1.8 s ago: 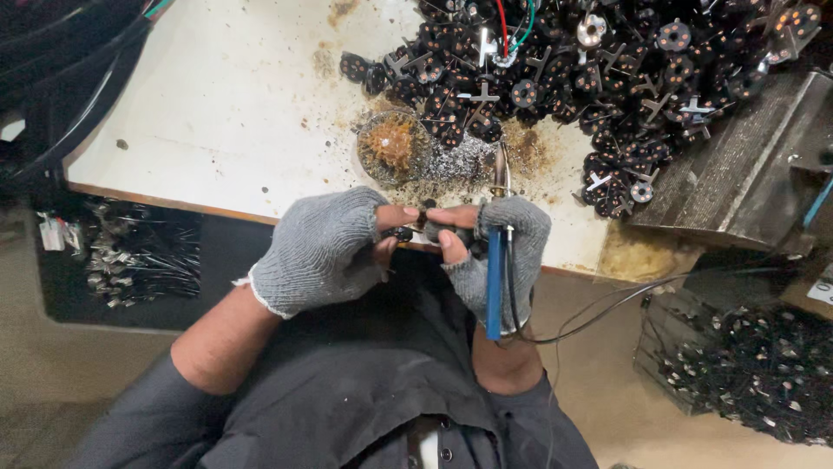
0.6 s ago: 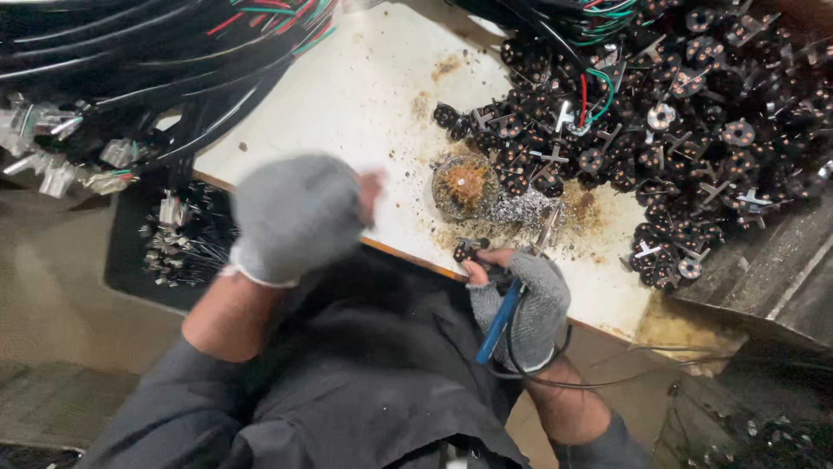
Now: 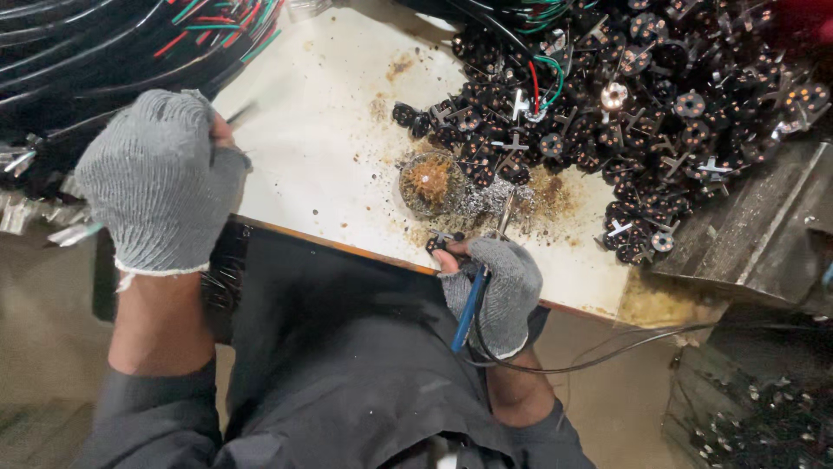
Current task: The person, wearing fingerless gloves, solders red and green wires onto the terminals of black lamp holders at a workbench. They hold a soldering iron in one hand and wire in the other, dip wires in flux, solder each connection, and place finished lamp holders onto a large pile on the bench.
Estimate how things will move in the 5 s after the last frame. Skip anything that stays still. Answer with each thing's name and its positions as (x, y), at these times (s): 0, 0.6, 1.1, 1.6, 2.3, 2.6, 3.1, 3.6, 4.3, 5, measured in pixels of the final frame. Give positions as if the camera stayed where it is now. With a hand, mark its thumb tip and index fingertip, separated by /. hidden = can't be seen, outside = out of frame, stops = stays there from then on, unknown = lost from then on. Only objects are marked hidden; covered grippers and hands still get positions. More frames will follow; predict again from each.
blue-handled soldering iron: (484, 270) (503, 294) (515, 290) (520, 295) (510, 292) (517, 301) (503, 280) (480, 277) (503, 297) (485, 331)
black cable with red and green wires: (232, 119) (422, 281) (424, 292) (420, 276) (408, 278) (407, 299) (362, 200) (366, 211) (411, 257) (418, 257)
left hand: (210, 136)/(208, 132) (404, 319)/(419, 277) (424, 302)/(418, 295) (430, 297)/(418, 287) (435, 293)/(419, 269) (425, 296)/(414, 288) (397, 205)/(379, 200) (396, 215)/(380, 212) (416, 272)/(405, 256) (421, 271)/(404, 255)
right hand: (438, 254)/(464, 253) (442, 288)/(489, 269) (450, 287)/(503, 268) (454, 284)/(514, 274) (448, 295)/(491, 267) (453, 291)/(460, 289) (460, 255)/(478, 258) (431, 262)/(452, 252) (465, 324)/(468, 276) (452, 308)/(455, 292)

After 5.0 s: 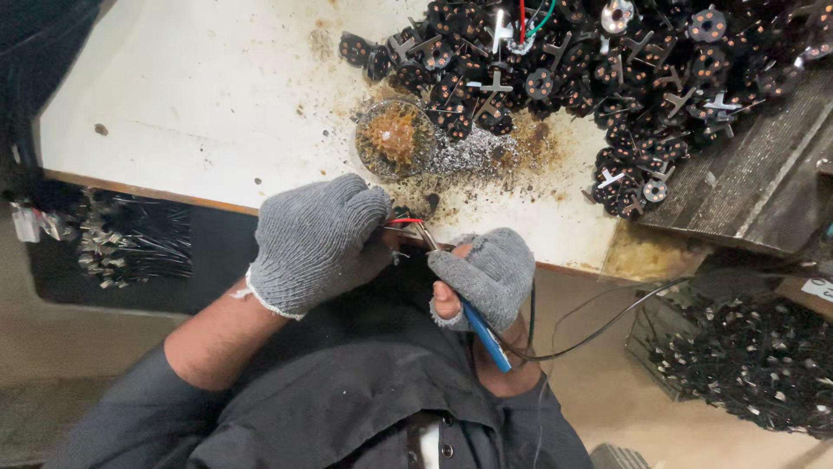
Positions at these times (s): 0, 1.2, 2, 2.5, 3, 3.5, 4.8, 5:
blue-handled soldering iron: (463, 300) (471, 297) (457, 300) (467, 294) (487, 276) (459, 281) (478, 236) (479, 242)
left hand: (391, 238)/(371, 223) (398, 238)/(376, 220) (394, 238)/(375, 221) (397, 240)/(376, 221) (399, 236)/(377, 219) (396, 238)/(377, 220) (396, 251)/(382, 232) (389, 240)/(387, 237)
right hand: (427, 278)/(430, 260) (440, 282)/(443, 261) (422, 287)/(428, 272) (441, 276)/(449, 256) (464, 264)/(478, 238) (424, 271)/(443, 249) (413, 235)/(468, 215) (411, 250)/(474, 222)

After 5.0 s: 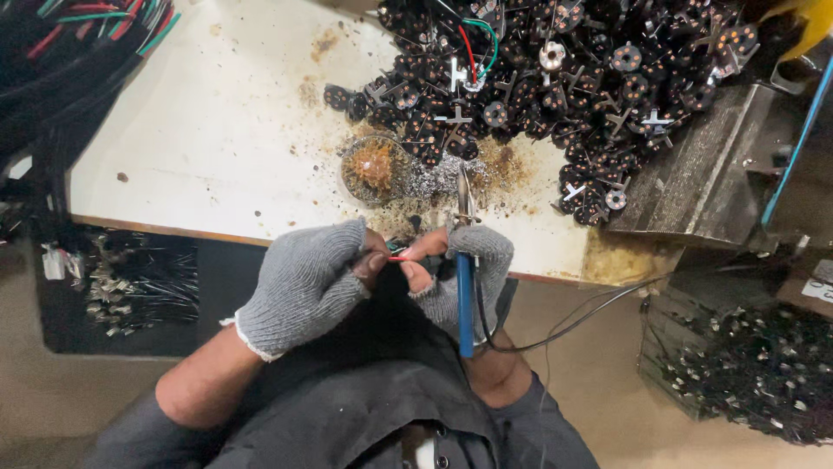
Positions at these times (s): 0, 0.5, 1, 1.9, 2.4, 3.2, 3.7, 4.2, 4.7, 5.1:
blue-handled soldering iron: (465, 258) (467, 268) (466, 275) (489, 258) (484, 257) (482, 261) (472, 270) (456, 275) (434, 266) (430, 269)
round black lamp holder: (396, 245) (403, 221) (395, 210) (315, 127) (312, 126) (306, 122) (352, 223) (412, 260) (382, 243) (382, 243)
black cable with red and green wires: (384, 257) (379, 258) (375, 263) (300, 173) (299, 173) (289, 173) (310, 261) (373, 281) (354, 254) (362, 253)
left hand: (381, 261)/(379, 258) (389, 272)/(377, 261) (387, 279)/(377, 265) (341, 188)/(316, 182) (338, 183)/(317, 178) (332, 177)/(311, 177) (347, 283)/(328, 274) (378, 318)/(366, 298) (371, 261)/(360, 248) (371, 262)/(362, 248)
right hand: (403, 270)/(458, 239) (408, 272)/(463, 253) (405, 270)/(418, 265) (436, 246)/(489, 237) (433, 249)/(483, 237) (431, 253)/(478, 239) (409, 266)/(467, 255) (403, 262)/(422, 255) (385, 258)/(399, 240) (385, 259)/(399, 243)

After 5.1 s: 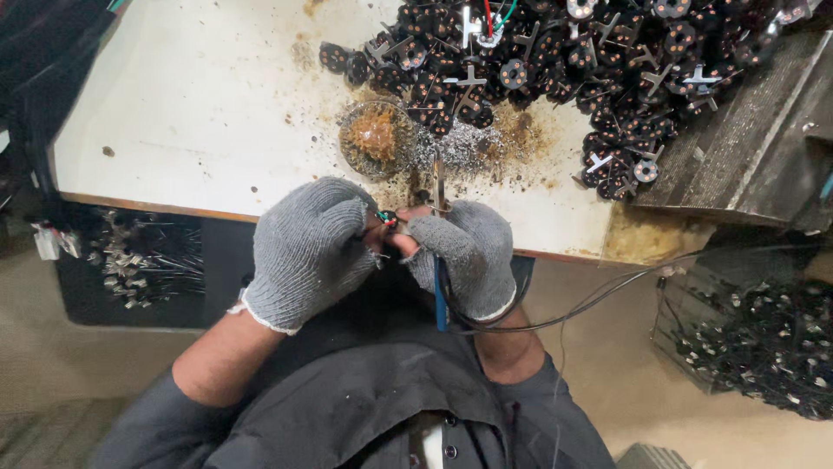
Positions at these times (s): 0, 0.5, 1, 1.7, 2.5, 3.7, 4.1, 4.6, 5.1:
blue-handled soldering iron: (439, 248) (438, 249) (455, 292) (448, 294) (460, 295) (451, 298) (460, 298) (462, 304) (475, 288)
right hand: (391, 236)/(406, 220) (395, 231)/(401, 222) (424, 276)/(428, 258) (423, 285)/(421, 264) (433, 285)/(434, 261) (423, 286)/(427, 267) (433, 287)/(433, 266) (429, 291)/(430, 269) (448, 272)/(449, 254)

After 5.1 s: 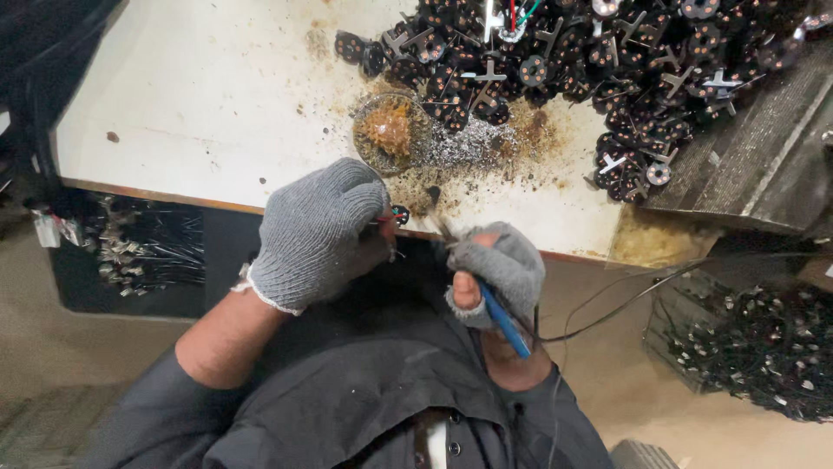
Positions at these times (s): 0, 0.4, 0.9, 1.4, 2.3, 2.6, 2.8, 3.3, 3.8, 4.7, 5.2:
blue-handled soldering iron: (482, 287) (486, 243) (457, 231) (509, 229) (492, 226) (465, 237) (464, 238) (467, 225) (489, 134) (476, 231) (444, 234)
round black lamp holder: (400, 215) (400, 216) (400, 221) (418, 146) hidden hidden hidden hidden hidden hidden hidden
black cable with red and green wires: (376, 223) (376, 223) (388, 220) (331, 205) hidden hidden hidden hidden hidden hidden hidden
round black lamp holder: hidden hidden hidden hidden hidden hidden hidden hidden hidden (416, 228) (402, 218)
left hand: (385, 232)/(377, 220) (384, 237)/(375, 222) (381, 229)/(374, 217) (277, 244)/(294, 199) (427, 361)/(426, 338) outside outside (385, 300)/(378, 275) (408, 261)/(401, 242) (399, 240)/(380, 232) (381, 264)/(353, 244)
right hand: (455, 270)/(455, 252) (452, 215)/(463, 203) (412, 223)/(411, 208) (452, 211)/(510, 201) (438, 221)/(478, 194) (420, 238)/(411, 225) (415, 238)/(407, 223) (433, 214)/(433, 191) (437, 124)/(495, 74) (415, 234)/(430, 220) (413, 223)/(406, 202)

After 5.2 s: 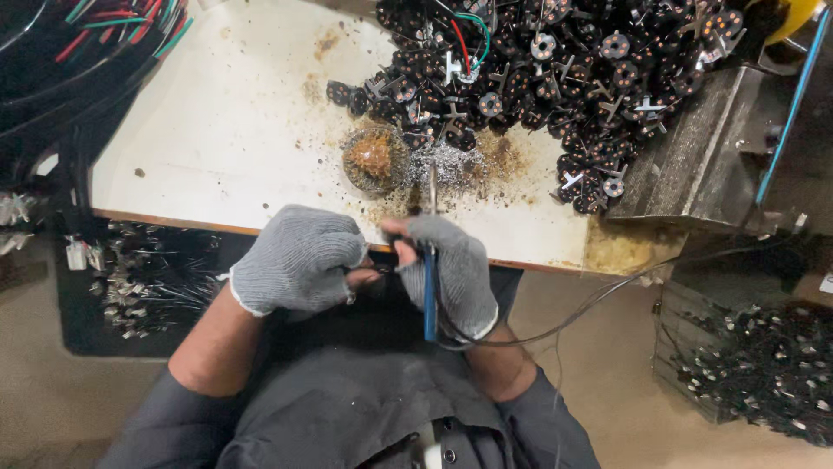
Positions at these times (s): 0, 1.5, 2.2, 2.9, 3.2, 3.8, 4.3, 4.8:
blue-handled soldering iron: (431, 250) (449, 249) (450, 251) (449, 249) (450, 248) (484, 278) (482, 277) (471, 285)
black cable with red and green wires: hidden hidden hidden (76, 175) (71, 185) (357, 284) (361, 282) (368, 285)
black cable with red and green wires: hidden hidden hidden (67, 168) (67, 173) (349, 285) (262, 228) hidden
left hand: (375, 281)/(349, 264) (145, 167)/(135, 176) (62, 195)/(47, 196) (77, 214)/(46, 203) (63, 231)/(41, 208) (344, 297)/(349, 281) (268, 233)/(284, 228) (389, 300)/(377, 247)
right hand: (402, 242)/(395, 223) (396, 246)/(418, 233) (396, 246)/(419, 225) (396, 246)/(426, 225) (399, 248)/(423, 226) (408, 288)/(421, 272) (417, 269)/(417, 266) (404, 283)/(404, 275)

